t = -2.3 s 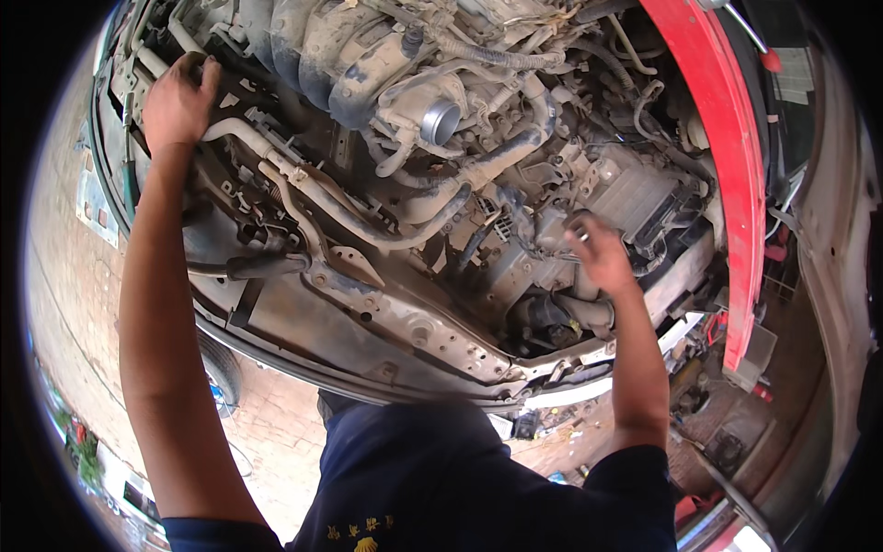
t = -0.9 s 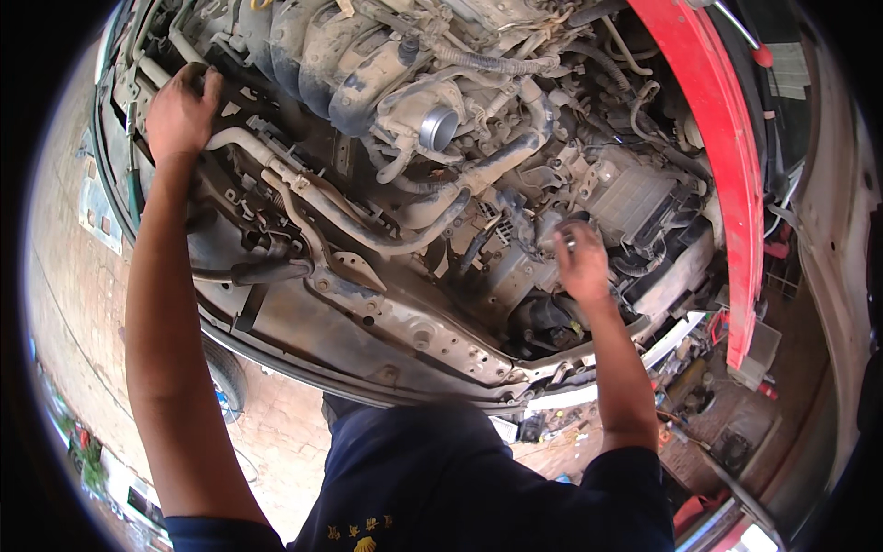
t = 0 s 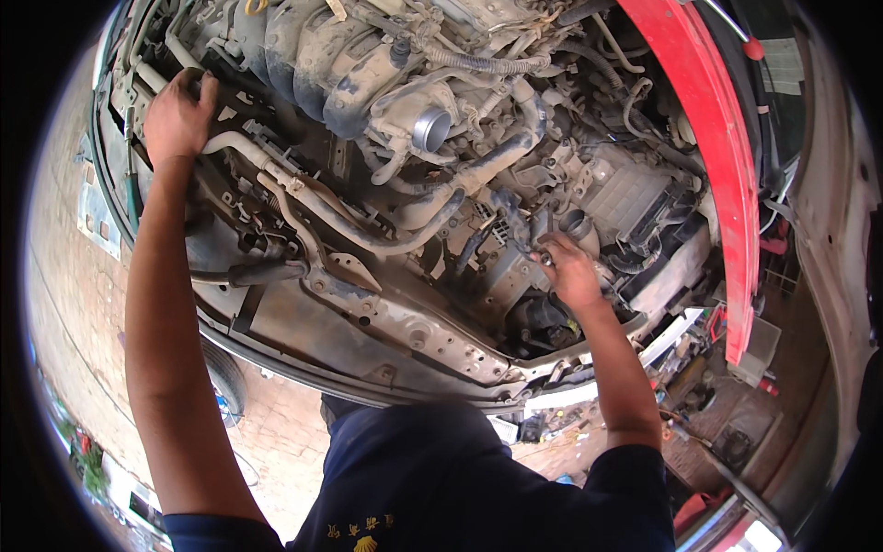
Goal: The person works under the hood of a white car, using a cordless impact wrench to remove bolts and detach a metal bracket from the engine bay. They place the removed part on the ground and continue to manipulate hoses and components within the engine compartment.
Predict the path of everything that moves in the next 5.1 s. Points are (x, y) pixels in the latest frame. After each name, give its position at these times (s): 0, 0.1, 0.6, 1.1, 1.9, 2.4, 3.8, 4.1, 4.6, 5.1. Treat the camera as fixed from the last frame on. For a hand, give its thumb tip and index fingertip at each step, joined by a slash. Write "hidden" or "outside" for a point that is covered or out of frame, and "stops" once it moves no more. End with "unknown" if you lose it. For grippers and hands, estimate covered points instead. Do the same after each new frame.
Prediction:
silver ratchet wrench: (544, 257) (534, 260) (549, 252) (564, 244) (555, 249) (527, 259) (617, 164) (591, 192) (529, 257) (524, 262)
right hand: (534, 258)/(544, 248) (529, 264)/(536, 254) (512, 267)/(513, 265) (552, 234)/(559, 230) (538, 251)/(549, 243) (514, 264)/(531, 249) (608, 160)/(608, 184) (604, 155)/(595, 180) (516, 262)/(529, 245) (506, 266)/(525, 252)

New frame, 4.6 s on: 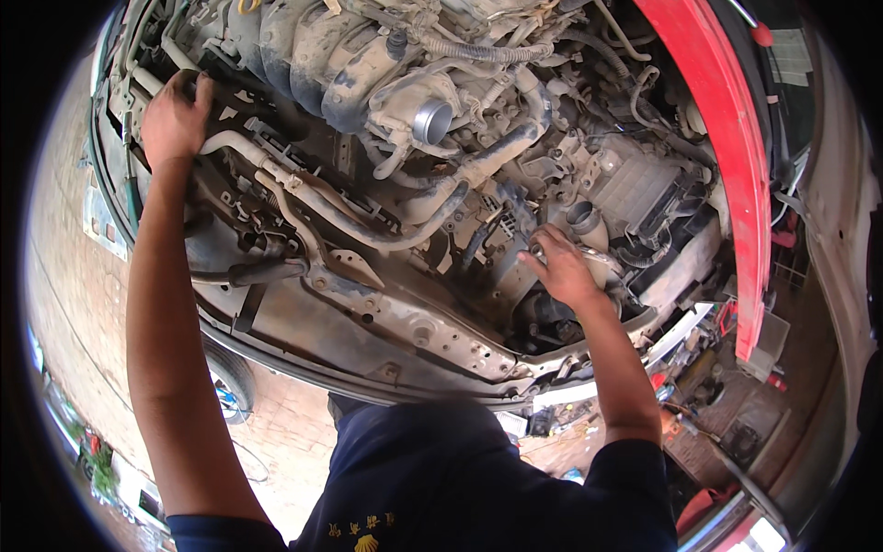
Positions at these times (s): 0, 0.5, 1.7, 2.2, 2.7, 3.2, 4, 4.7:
silver ratchet wrench: (537, 250) (531, 255) hidden (554, 238) hidden hidden (596, 200) (538, 239)
right hand: (523, 255)/(536, 238) (513, 259)/(532, 245) (606, 144)/(602, 168) (538, 235)/(550, 221) (500, 263)/(518, 246) (500, 253)/(522, 247) (582, 191)/(579, 197) (519, 245)/(537, 236)

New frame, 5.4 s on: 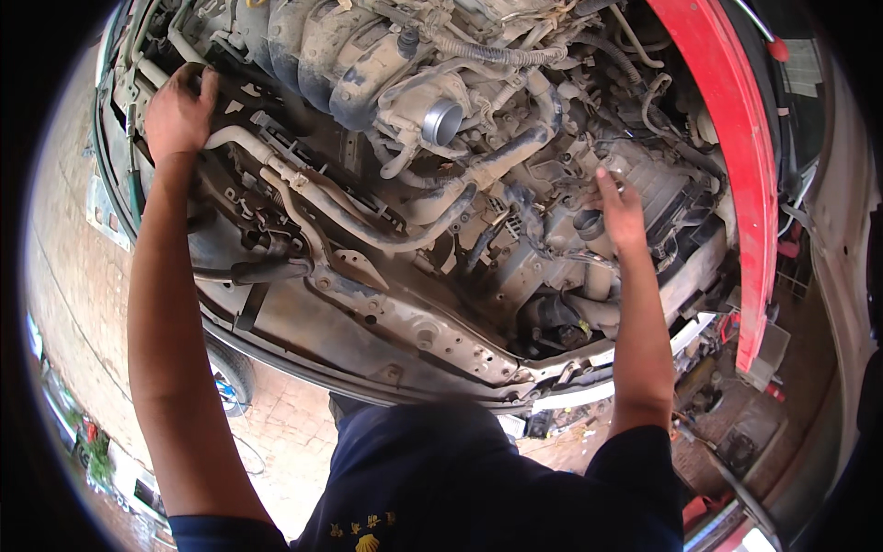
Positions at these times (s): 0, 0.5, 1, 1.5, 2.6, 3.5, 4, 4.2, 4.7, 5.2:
silver ratchet wrench: (617, 186) (549, 252) (543, 254) hidden hidden hidden hidden (572, 283) (287, 342) (205, 275)
left hand: (213, 70)/(199, 67) (210, 70)/(197, 67) (210, 71)/(196, 66) (213, 69)/(197, 66) (213, 69)/(199, 67) (213, 69)/(198, 65) (218, 65)/(201, 72) (218, 64)/(203, 71) (233, 59)/(211, 58) (269, 50)/(268, 22)
right hand: (601, 171)/(594, 186) (531, 247)/(544, 241) (521, 254)/(542, 243) (506, 254)/(529, 241) (492, 243)/(507, 256) (560, 188)/(571, 222) (634, 174)/(626, 191) (678, 294)/(645, 295) (361, 381)/(362, 332) (638, 332)/(647, 326)

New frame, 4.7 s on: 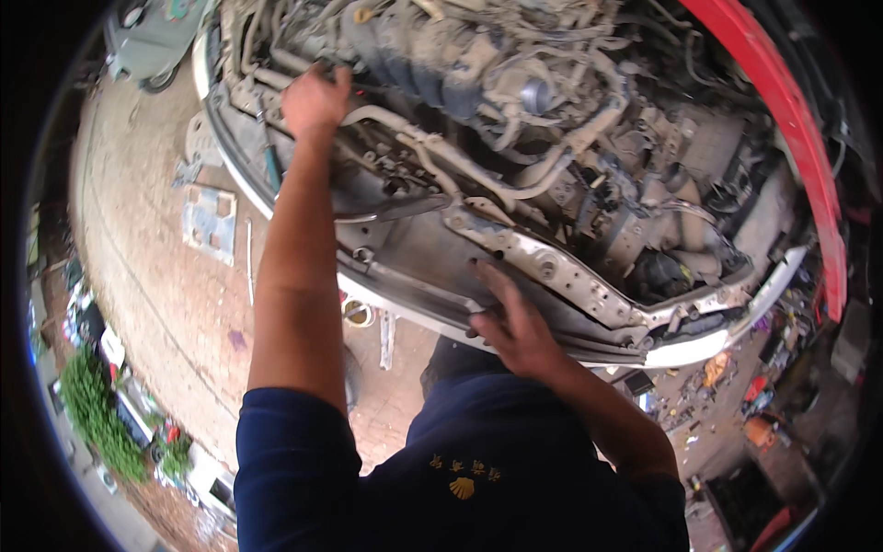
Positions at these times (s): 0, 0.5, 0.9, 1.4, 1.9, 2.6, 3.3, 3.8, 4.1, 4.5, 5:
silver ratchet wrench: (417, 284) (345, 222) stops
left hand: (344, 68)/(320, 71) (396, 42)/(387, 25) (641, 160)/(635, 158) (626, 170)/(629, 167) (628, 169)/(630, 169) (631, 158)/(627, 168) (635, 160)/(624, 166) (629, 159)/(617, 165) (624, 158)/(610, 160) (634, 159)/(620, 168) (631, 162)/(619, 165)
right hand: (487, 314)/(487, 272) (733, 271)/(740, 265) (713, 265)/(719, 272) (713, 270)/(719, 274) (713, 274)/(718, 275) (713, 271)/(719, 271) stops

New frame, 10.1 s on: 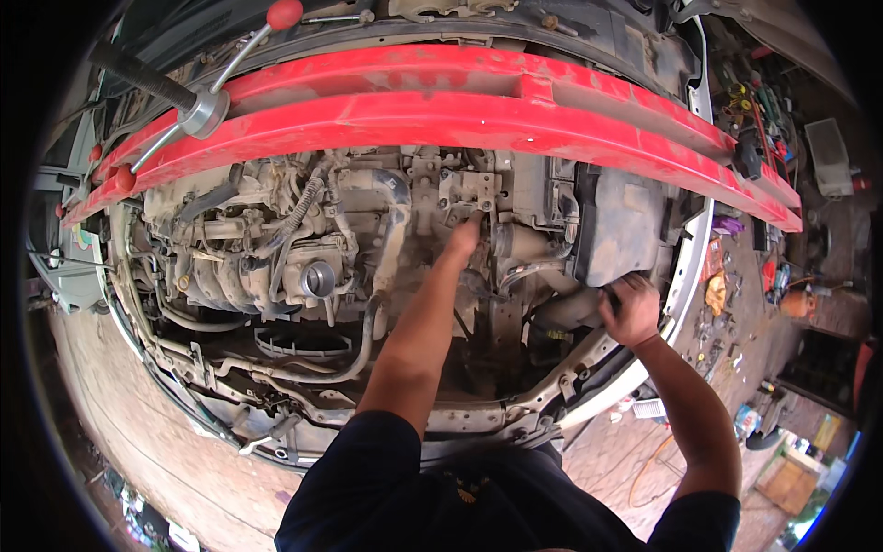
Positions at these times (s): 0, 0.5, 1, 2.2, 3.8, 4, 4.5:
metal engine mount bracket: (468, 192) (468, 192) (468, 192) (453, 191) (387, 387) (384, 456) (374, 486)
left hand: (474, 212)/(479, 225) (470, 212)/(471, 224) (477, 217)/(462, 227) (482, 201)/(437, 168) (391, 454)/(337, 382) (395, 522)/(323, 470) (387, 536)/(330, 506)
right hand: (603, 295)/(612, 291) (602, 293)/(608, 289) (604, 294)/(612, 292) (596, 293)/(606, 290) (588, 280)/(597, 273) (601, 273)/(608, 270) (441, 513)/(432, 459)

